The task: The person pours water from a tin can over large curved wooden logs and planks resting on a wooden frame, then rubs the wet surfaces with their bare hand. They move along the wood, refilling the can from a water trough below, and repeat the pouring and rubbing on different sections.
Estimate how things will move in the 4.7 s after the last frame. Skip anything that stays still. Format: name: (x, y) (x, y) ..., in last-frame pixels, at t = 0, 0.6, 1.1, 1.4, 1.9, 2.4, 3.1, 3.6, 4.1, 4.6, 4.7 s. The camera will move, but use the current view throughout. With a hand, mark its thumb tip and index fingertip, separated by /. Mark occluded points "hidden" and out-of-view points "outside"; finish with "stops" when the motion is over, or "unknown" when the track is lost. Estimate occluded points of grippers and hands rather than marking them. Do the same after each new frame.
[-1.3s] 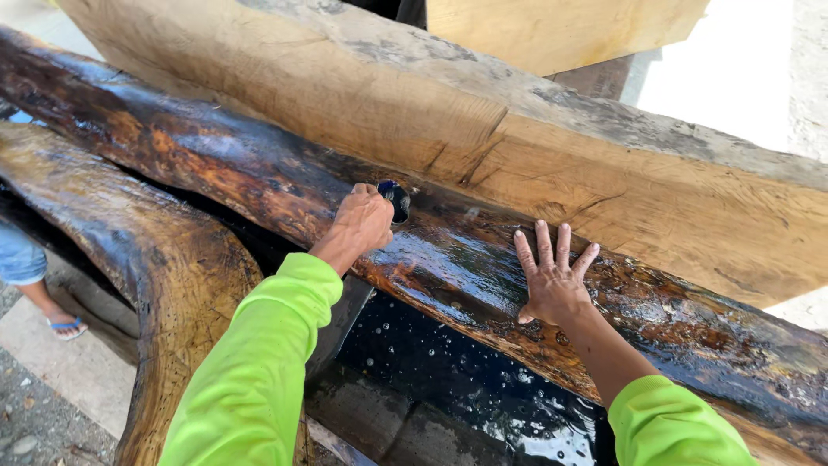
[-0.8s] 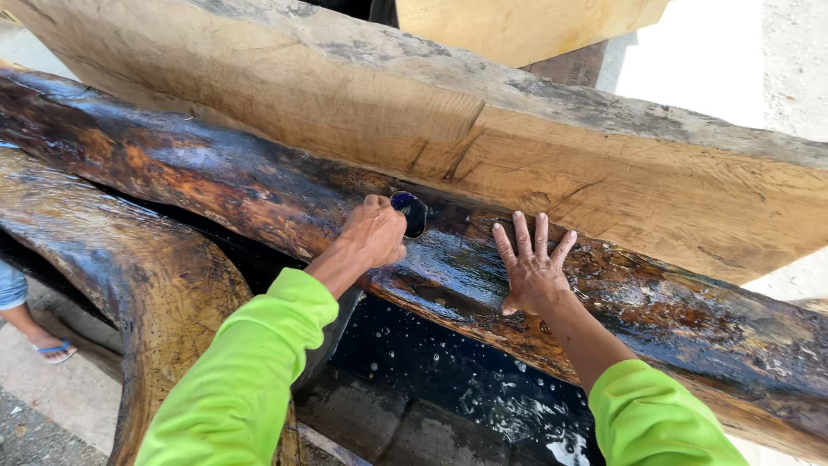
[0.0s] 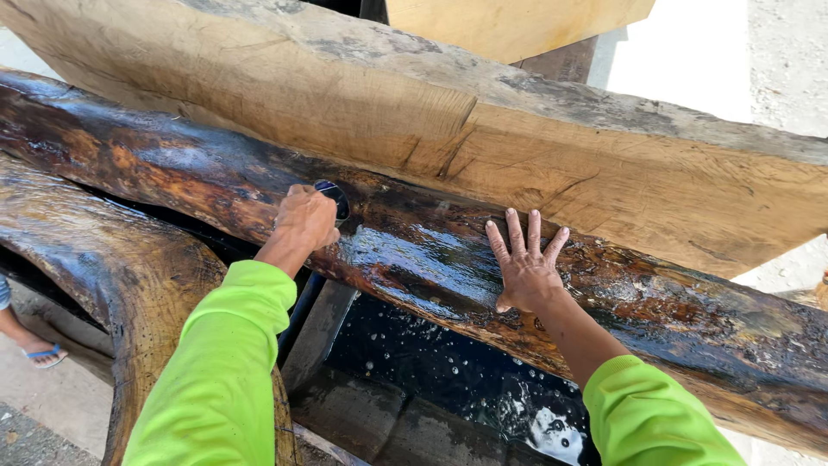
ribbed tin can: (327, 206) (421, 215) (411, 216) (357, 213) (392, 214) (370, 224) (438, 227) (473, 226) (557, 255) (656, 291) (676, 298)
left hand: (334, 234)/(317, 216) (412, 249)/(398, 214) (402, 251)/(386, 225) (359, 246)/(342, 221) (385, 248)/(372, 222) (367, 257)/(354, 230) (423, 258)/(417, 232) (463, 259)/(459, 227) (537, 287)/(533, 255) (630, 321)/(629, 285) (648, 328)/(651, 289)
right hand: (497, 312)/(490, 223) (495, 313)/(490, 223) (496, 313)/(489, 224) (497, 314)/(490, 223) (495, 313)/(489, 224) (496, 314)/(490, 225) (496, 314)/(489, 225) (499, 312)/(495, 227) (571, 316)/(603, 260) (637, 360)/(663, 306) (657, 370)/(688, 316)

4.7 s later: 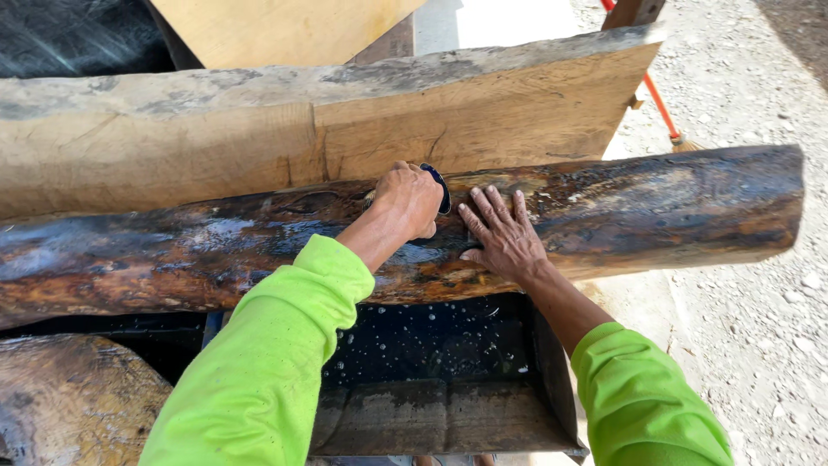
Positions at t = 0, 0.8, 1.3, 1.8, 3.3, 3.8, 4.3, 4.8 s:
ribbed tin can: (431, 194) (545, 190) (593, 182) (553, 214) (648, 214) (719, 205) (718, 212) (755, 196)
left hand: (422, 225)/(413, 196) (534, 210)/(529, 177) (580, 203)/(567, 176) (548, 233)/(533, 214) (666, 203)/(638, 194) (745, 184)/(725, 175) (753, 190)/(731, 180) (765, 186)/(736, 182)
right hand: (461, 257)/(462, 205) (563, 243)/(595, 182) (579, 241)/(637, 190) (580, 246)/(638, 191) (633, 247)/(694, 182) (654, 254)/(730, 186) (691, 243)/(772, 167) (698, 235)/(765, 165)

